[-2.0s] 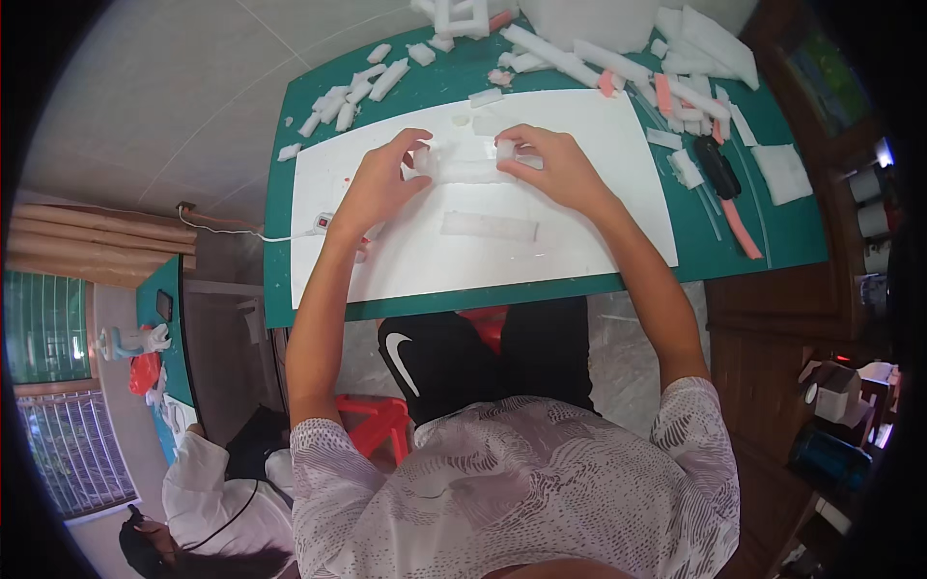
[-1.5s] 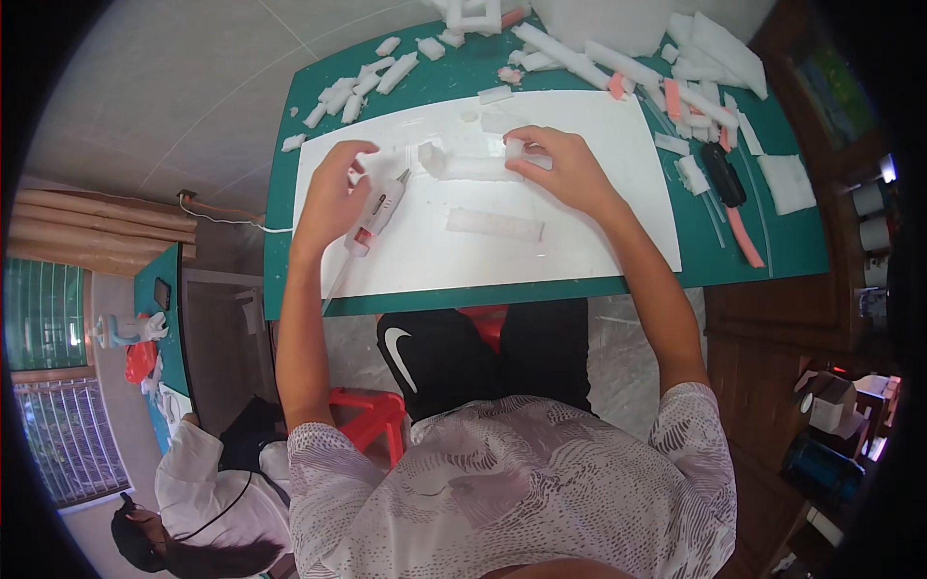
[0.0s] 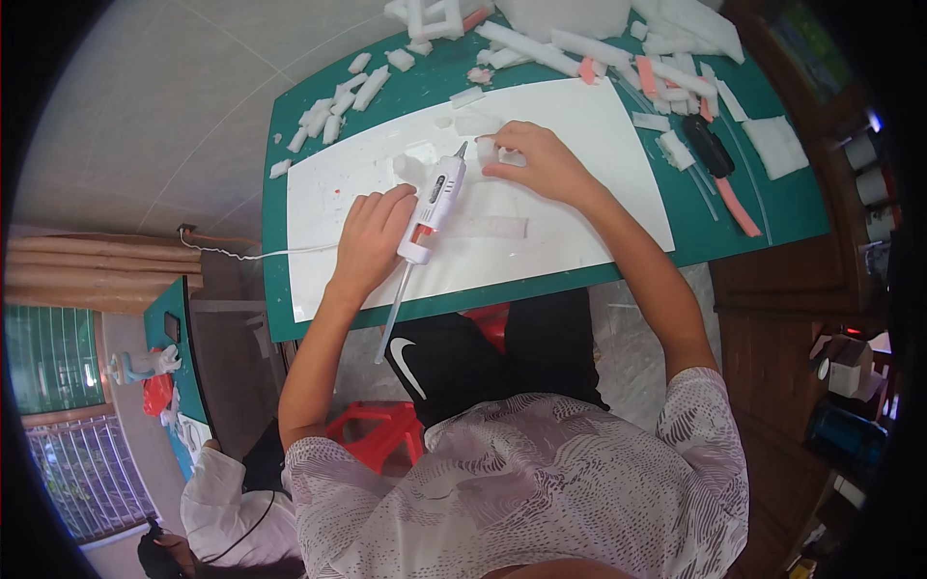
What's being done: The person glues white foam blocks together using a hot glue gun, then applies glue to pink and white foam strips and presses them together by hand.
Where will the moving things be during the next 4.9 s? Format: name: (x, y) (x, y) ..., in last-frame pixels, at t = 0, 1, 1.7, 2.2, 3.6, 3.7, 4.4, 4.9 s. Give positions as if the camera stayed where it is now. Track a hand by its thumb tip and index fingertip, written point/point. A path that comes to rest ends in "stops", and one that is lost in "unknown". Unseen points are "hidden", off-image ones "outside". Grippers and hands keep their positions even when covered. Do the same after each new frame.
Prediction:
white hot glue gun: (433, 207) (449, 204) (448, 205) (447, 207) (452, 206) (453, 206) (429, 195) (428, 196)
white foam frame: (461, 169) (436, 173) (434, 173) (433, 174) (435, 174) (436, 174) (425, 172) (424, 172)
left hand: (412, 228)/(412, 202) (427, 227)/(432, 195) (423, 229)/(434, 199) (424, 235)/(432, 201) (430, 232)/(436, 204) (430, 232)/(436, 204) (421, 224)/(413, 213) (424, 222)/(411, 220)

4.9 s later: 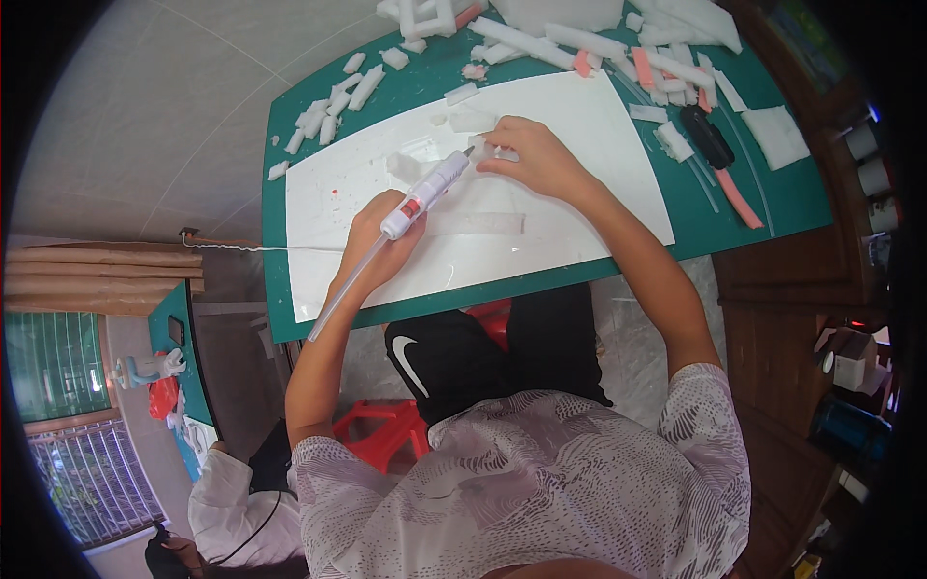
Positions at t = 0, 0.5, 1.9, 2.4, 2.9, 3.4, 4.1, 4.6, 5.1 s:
white hot glue gun: (424, 194) (424, 195) (338, 211) (339, 209) (326, 204) (341, 228) (319, 265) stops
white foam frame: (420, 169) (420, 170) (445, 168) (444, 169) (444, 169) (443, 169) (443, 169) (464, 164) (464, 166)
flat white foam strip: (479, 223) (479, 223) (479, 223) (479, 223) (479, 223) (479, 223) (486, 219) (464, 146) (461, 138)
left hand: (420, 220)/(407, 218) (420, 222)/(407, 218) (353, 231)/(349, 230) (356, 228)/(349, 231) (344, 219)/(343, 209) (339, 255)/(326, 228) (494, 233)/(506, 206) (455, 162)/(467, 136) (454, 157)/(473, 136)

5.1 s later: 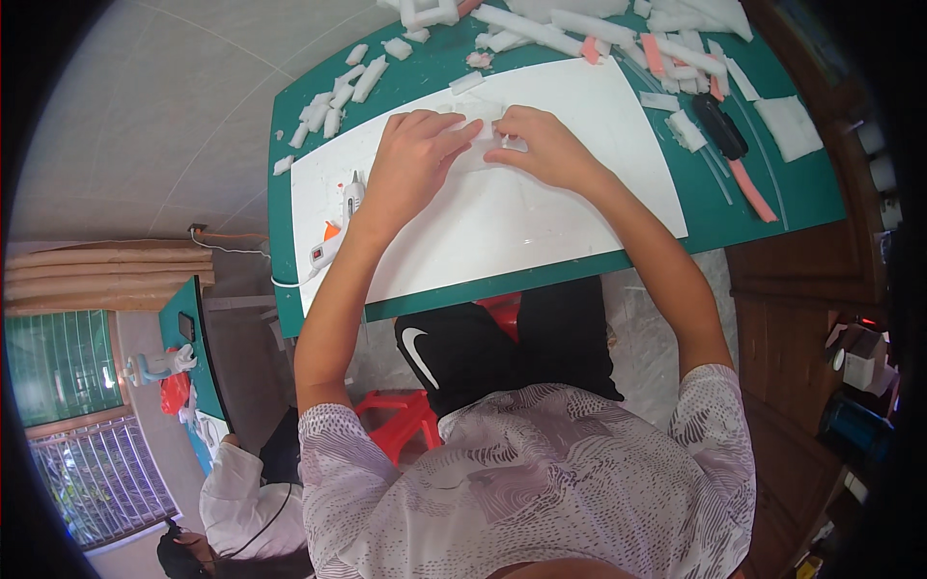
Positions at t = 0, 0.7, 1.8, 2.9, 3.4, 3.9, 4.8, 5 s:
white foam frame: (471, 156) (466, 158) (451, 155) stops
flat white foam strip: (466, 127) (471, 138) (444, 124) (449, 130) stops
left hand: (459, 148)/(479, 126) (459, 146)/(469, 128) (402, 175)/(391, 131) (413, 166)/(417, 126) (415, 167)/(420, 128) (418, 177)/(420, 126) (420, 168)/(420, 130) (407, 143)/(415, 127)
right hand: (490, 159)/(500, 138) (488, 156)/(485, 122) (496, 140)/(489, 120) (501, 136)/(491, 121) (500, 137)/(489, 121) (501, 137)/(491, 121) (501, 133)/(488, 118) (496, 138)/(486, 121)

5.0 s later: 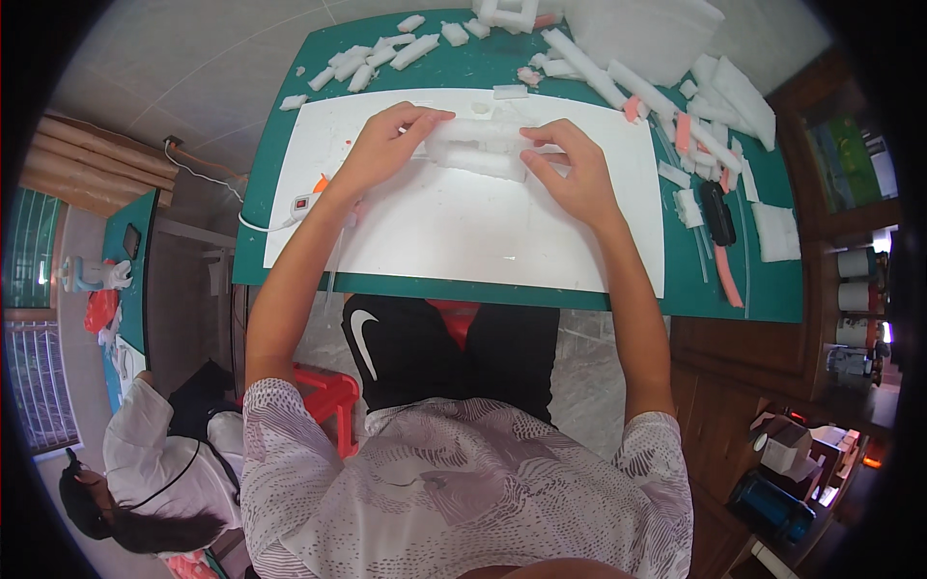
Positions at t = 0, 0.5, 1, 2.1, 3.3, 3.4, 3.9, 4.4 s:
white foam frame: (479, 156) (480, 157) (479, 158) (476, 150) (474, 134) (469, 136) (460, 116) (539, 4)
flat white foam strip: (479, 132) (480, 133) (479, 133) (479, 126) (495, 100) (491, 103) (482, 99) hidden
left hand: (438, 126)/(449, 114) (440, 125)/(438, 116) (442, 128)/(437, 120) (434, 112)/(435, 112) (439, 125)/(431, 99) (436, 129)/(429, 105) (414, 73)/(410, 64) (499, 97)/(497, 64)
right hand: (526, 154)/(523, 135) (529, 153)/(522, 137) (532, 152)/(522, 139) (534, 148)/(526, 129) (524, 145)/(537, 110) (522, 144)/(534, 112) (545, 122)/(543, 114) (538, 130)/(537, 130)

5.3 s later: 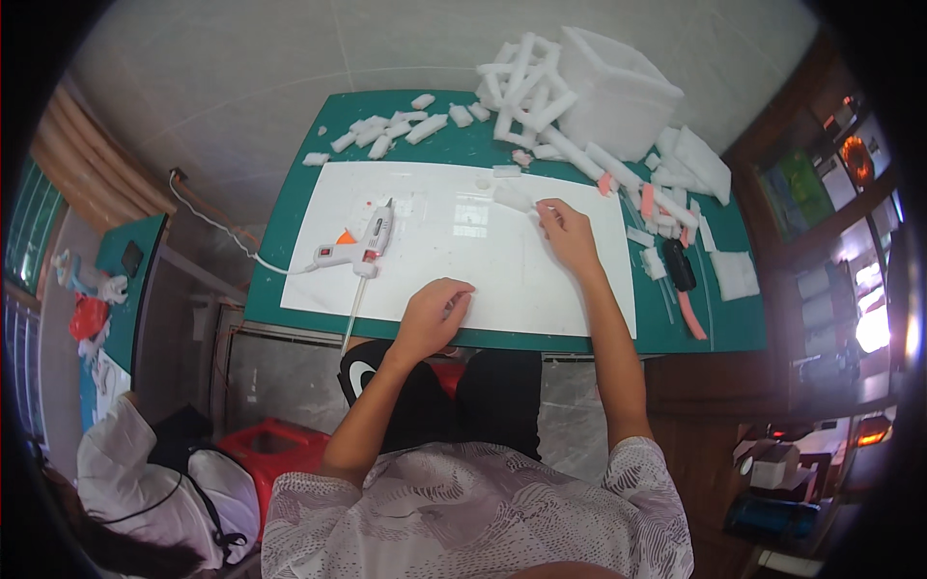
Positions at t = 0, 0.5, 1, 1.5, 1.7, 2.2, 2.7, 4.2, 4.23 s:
small white foam piece: (507, 171) (507, 171) (508, 172) (506, 172) (514, 167) (517, 170) (513, 163) (465, 146) (465, 146)
short white foam block: (513, 195) (513, 195) (509, 187) (512, 183) (515, 179) (515, 181) (509, 179) (495, 161) (495, 161)
left hand: (466, 299)/(468, 289) (477, 312)/(481, 303) (484, 317)/(487, 309) (488, 330)/(491, 321) (488, 334)/(491, 325) (480, 332)/(484, 326) (473, 323)/(478, 318) (470, 318)/(474, 309) (469, 317)/(474, 309)
right hand: (541, 210)/(539, 208) (551, 210)/(551, 208) (514, 196)/(520, 163) (516, 189)/(526, 169) (518, 188)/(530, 165) (516, 188)/(531, 170) (509, 188)/(521, 162) (667, 208)/(700, 182) (669, 206)/(701, 182)

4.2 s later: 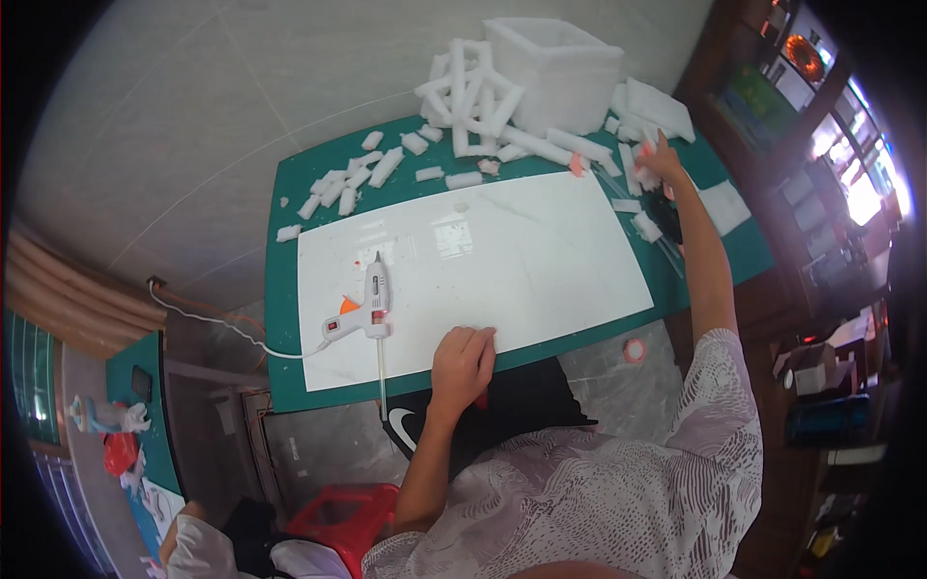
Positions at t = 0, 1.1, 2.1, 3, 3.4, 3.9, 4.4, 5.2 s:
pink foam strips: (645, 152) (628, 150) (593, 145) (556, 164) (490, 275) (497, 283) (491, 281) (498, 248)
thick white foam bar: (579, 145) (579, 145) (574, 150) (562, 158) (555, 162) stops
left hand: (491, 341)/(493, 333) (488, 345)/(490, 334) (490, 341)/(492, 331) (488, 342)/(489, 332) (487, 335)/(477, 310) (483, 322)/(476, 290) (471, 317)/(468, 302) (362, 270)/(364, 264)
right hand: (640, 160)/(662, 126) (627, 148)/(639, 142) (594, 144)/(580, 131) (550, 147)/(537, 135) (486, 256)/(465, 244) (488, 282)/(460, 256) (484, 283)/(454, 258) (485, 250)/(476, 216)

